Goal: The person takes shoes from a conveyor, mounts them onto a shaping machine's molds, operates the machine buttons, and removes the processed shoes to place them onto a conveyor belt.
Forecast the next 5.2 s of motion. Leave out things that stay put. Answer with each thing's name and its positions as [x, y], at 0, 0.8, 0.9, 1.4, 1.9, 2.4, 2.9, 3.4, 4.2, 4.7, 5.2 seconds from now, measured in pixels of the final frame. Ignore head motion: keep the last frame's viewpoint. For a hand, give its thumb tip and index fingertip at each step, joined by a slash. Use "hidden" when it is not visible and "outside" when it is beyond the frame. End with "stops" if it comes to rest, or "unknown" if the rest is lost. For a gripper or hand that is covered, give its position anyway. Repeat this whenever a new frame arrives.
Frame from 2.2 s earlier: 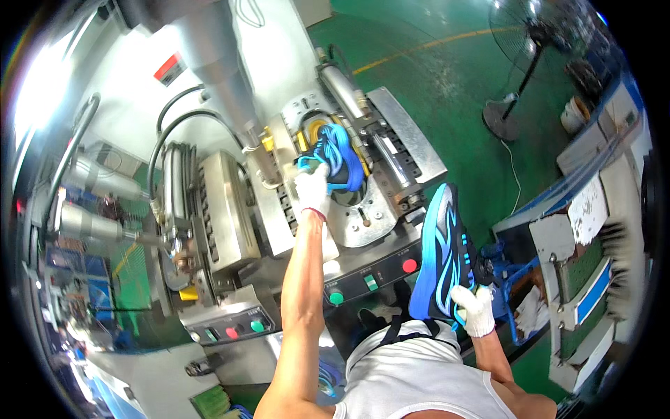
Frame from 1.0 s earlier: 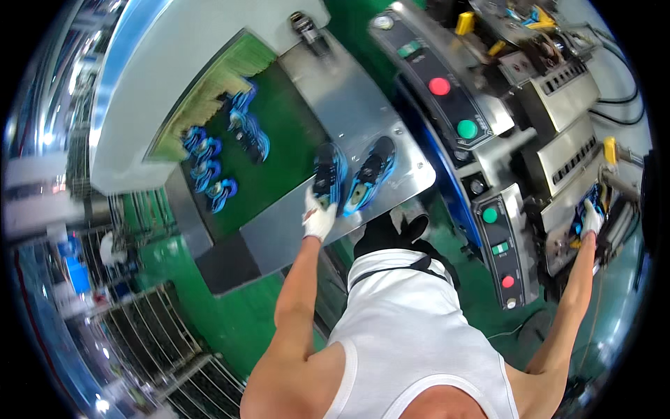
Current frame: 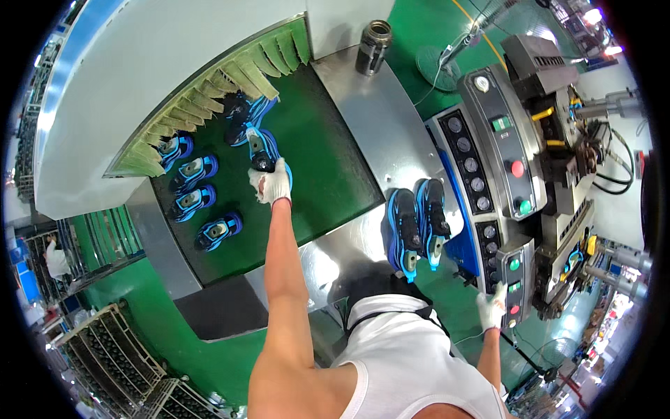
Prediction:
black and blue sneaker: [267, 155] [448, 266] [474, 265] [561, 274] [578, 260] [560, 257] [582, 153] [527, 112] [542, 110] [565, 106] [565, 106]
black and blue sneaker: [584, 132] [584, 132] [584, 132] [584, 132] [584, 132] [548, 115] [546, 113] [329, 256] [303, 279] [315, 279] [315, 279]
black and blue sneaker: [218, 231] [218, 231] [218, 231] [218, 231] [218, 231] [218, 231] [218, 231] [218, 231] [218, 231] [226, 241] [242, 242]
left hand: [281, 162]/[251, 170] [423, 271]/[436, 238] [450, 273]/[470, 243] [542, 196]/[555, 174] [553, 135]/[558, 123] [544, 113]/[539, 87] [522, 119]/[511, 85] [324, 257]/[292, 260] [318, 281]/[294, 288] [217, 239]/[197, 249] [210, 238]/[217, 236]
right hand: [481, 296]/[502, 281] [439, 279]/[449, 234] [460, 277]/[474, 236] [538, 292]/[538, 266] [555, 280]/[554, 250] [538, 284]/[538, 267] [575, 160]/[572, 154] [529, 104]/[528, 107] [545, 116]/[552, 109] [490, 210]/[510, 191] [449, 261]/[463, 240]

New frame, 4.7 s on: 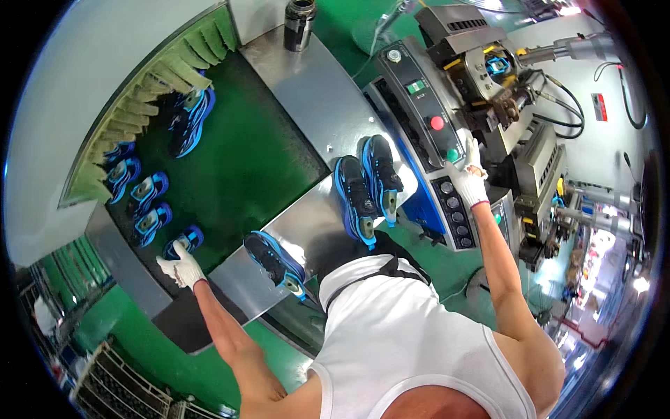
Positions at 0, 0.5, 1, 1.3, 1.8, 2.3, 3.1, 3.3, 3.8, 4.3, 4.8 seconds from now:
black and blue sneaker: [558, 204] [558, 204] [558, 204] [558, 204] [558, 204] [558, 204] [558, 204] [558, 204] [558, 204] [535, 204] [549, 207]
black and blue sneaker: [183, 244] [197, 241] [426, 221] [506, 223] [529, 268] [514, 237] [490, 229] [495, 231] [531, 252] [500, 294] [514, 287]
left hand: [174, 244]/[158, 258] [166, 244]/[174, 240] [397, 181]/[396, 177] [505, 235]/[506, 231] [529, 204]/[532, 193] [504, 208]/[491, 197] [459, 193]/[460, 199] [469, 194]/[469, 199] [524, 207]/[519, 201] [529, 203]/[525, 182] [541, 200]/[538, 196]
right hand: [445, 167]/[463, 146] [410, 223]/[422, 200] [417, 253]/[427, 210] [465, 241]/[469, 222] [510, 283]/[508, 260] [496, 253]/[495, 234] [484, 243]/[473, 224] [483, 243]/[476, 224] [512, 266]/[513, 250] [467, 304]/[474, 299] [485, 298]/[489, 296]

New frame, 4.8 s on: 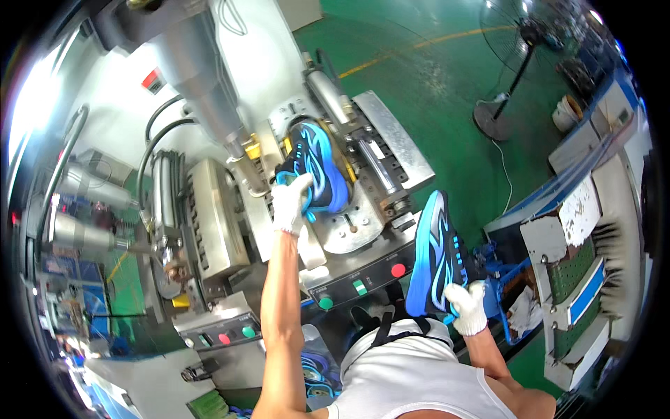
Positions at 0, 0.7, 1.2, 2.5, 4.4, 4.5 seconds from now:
black and blue sneaker: [318, 388] [318, 388] [318, 388] [303, 375] [539, 356] [551, 356]
black and blue sneaker: [314, 170] [307, 415] [305, 397] [307, 391] [494, 349] [515, 347]
black and blue sneaker: [437, 259] [332, 151] [317, 150] stops
left hand: [313, 176]/[311, 176] outside [327, 391]/[319, 402] [336, 382]/[323, 386] [456, 370]/[446, 353] [482, 359]/[474, 336]
right hand: [442, 298]/[445, 285] [323, 151]/[336, 144] [313, 227]/[304, 192] [322, 378]/[308, 359] [525, 368]/[540, 351] [541, 367]/[554, 356]

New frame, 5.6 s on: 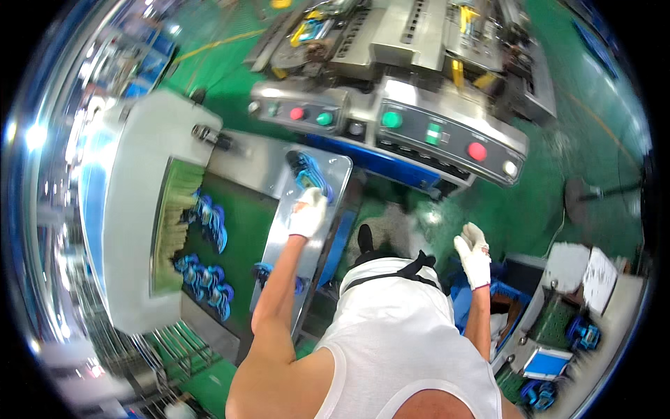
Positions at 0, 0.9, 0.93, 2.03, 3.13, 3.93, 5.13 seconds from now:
black and blue sneaker: [311, 28] [311, 28] [311, 28] [316, 26] [270, 213] [289, 243] [278, 275]
black and blue sneaker: [214, 225] [209, 223] [209, 224] [353, 41] [327, 36] [309, 38] hidden
black and blue sneaker: [220, 299] [220, 299] [220, 299] [220, 299] [220, 299] [220, 299] [232, 304]
left hand: [323, 199]/[319, 193] [216, 229]/[214, 234] [216, 230]/[214, 234] [312, 31]/[297, 22] [269, 218]/[252, 225] [302, 241]/[288, 248] [227, 309]/[229, 312]
right hand: [457, 240]/[469, 225] [370, 204]/[382, 189] [365, 203]/[376, 187] [376, 101]/[377, 87] [329, 38]/[333, 37] [303, 35]/[308, 24] [401, 209]/[417, 191]

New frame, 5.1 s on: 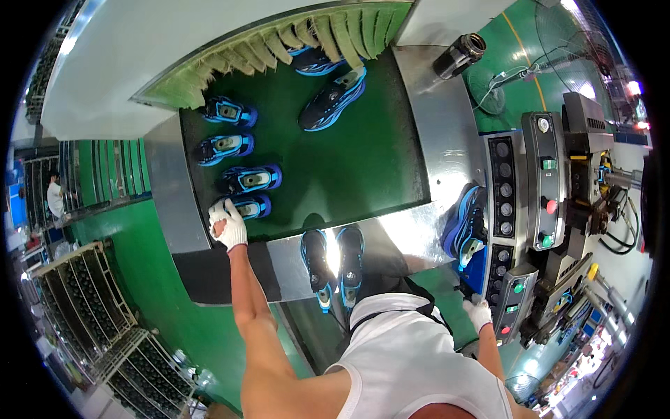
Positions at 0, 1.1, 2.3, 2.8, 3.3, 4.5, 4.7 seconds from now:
black and blue sneaker: [576, 307] [576, 307] [553, 301] [433, 225] [460, 175] [461, 163] [461, 163]
black and blue sneaker: [245, 208] [532, 323] [568, 301] [564, 294] [576, 305] stops
black and blue sneaker: [332, 100] [332, 100] [332, 100] [332, 100] [332, 100] [359, 136] [404, 166]
left hand: [228, 202]/[223, 202] [572, 301]/[582, 297] [544, 290]/[549, 276] [421, 233]/[406, 208] [460, 194]/[448, 165] [345, 132]/[340, 123] [388, 165]/[387, 149]
right hand: [464, 303]/[476, 299] [526, 341]/[519, 327] [566, 303]/[562, 301] [566, 287]/[565, 289] [497, 285]/[521, 275] [456, 315]/[465, 308] [475, 291]/[485, 275]

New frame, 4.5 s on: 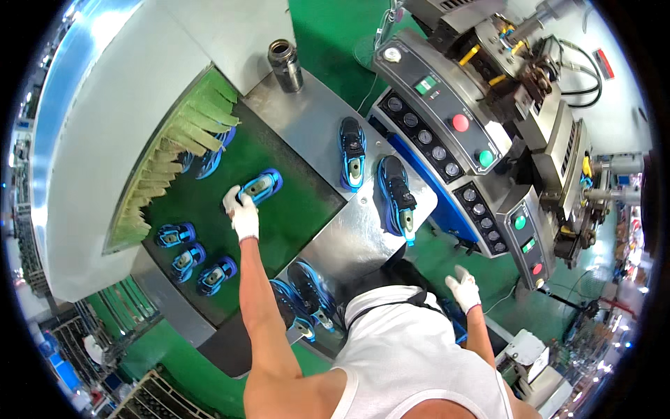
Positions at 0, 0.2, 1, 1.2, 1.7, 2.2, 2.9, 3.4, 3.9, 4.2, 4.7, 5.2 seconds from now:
black and blue sneaker: [352, 153] [352, 153] [352, 153] [352, 153] [365, 144] [356, 154] stops
black and blue sneaker: [531, 53] [531, 53] [531, 53] [531, 53] [531, 53] [531, 53] [531, 53] [531, 53] [531, 53] [500, 50] [523, 39] [323, 219]
black and blue sneaker: [256, 190] [285, 198] [501, 234] [494, 237] [474, 228] [466, 221] [474, 222] [504, 197] [539, 193] [547, 204] [555, 156] [491, 56]
left hand: [243, 195]/[238, 189] [267, 207]/[261, 195] [491, 205]/[490, 190] [484, 195]/[480, 192] [436, 167]/[424, 150] [429, 175]/[417, 166] [436, 168]/[427, 159] [470, 134]/[461, 115] [498, 79]/[493, 57] [487, 60]/[475, 33] [487, 46]/[472, 16] [309, 235]/[276, 238]
right hand: [449, 280]/[459, 267] [435, 256]/[442, 232] [484, 234]/[478, 233] [485, 232]/[475, 231] [477, 232]/[467, 216] [474, 231]/[464, 211] [482, 231]/[475, 220] [508, 217]/[493, 203] [536, 226]/[520, 191] [543, 240]/[530, 211] [548, 180]/[540, 166] [489, 48]/[492, 48]

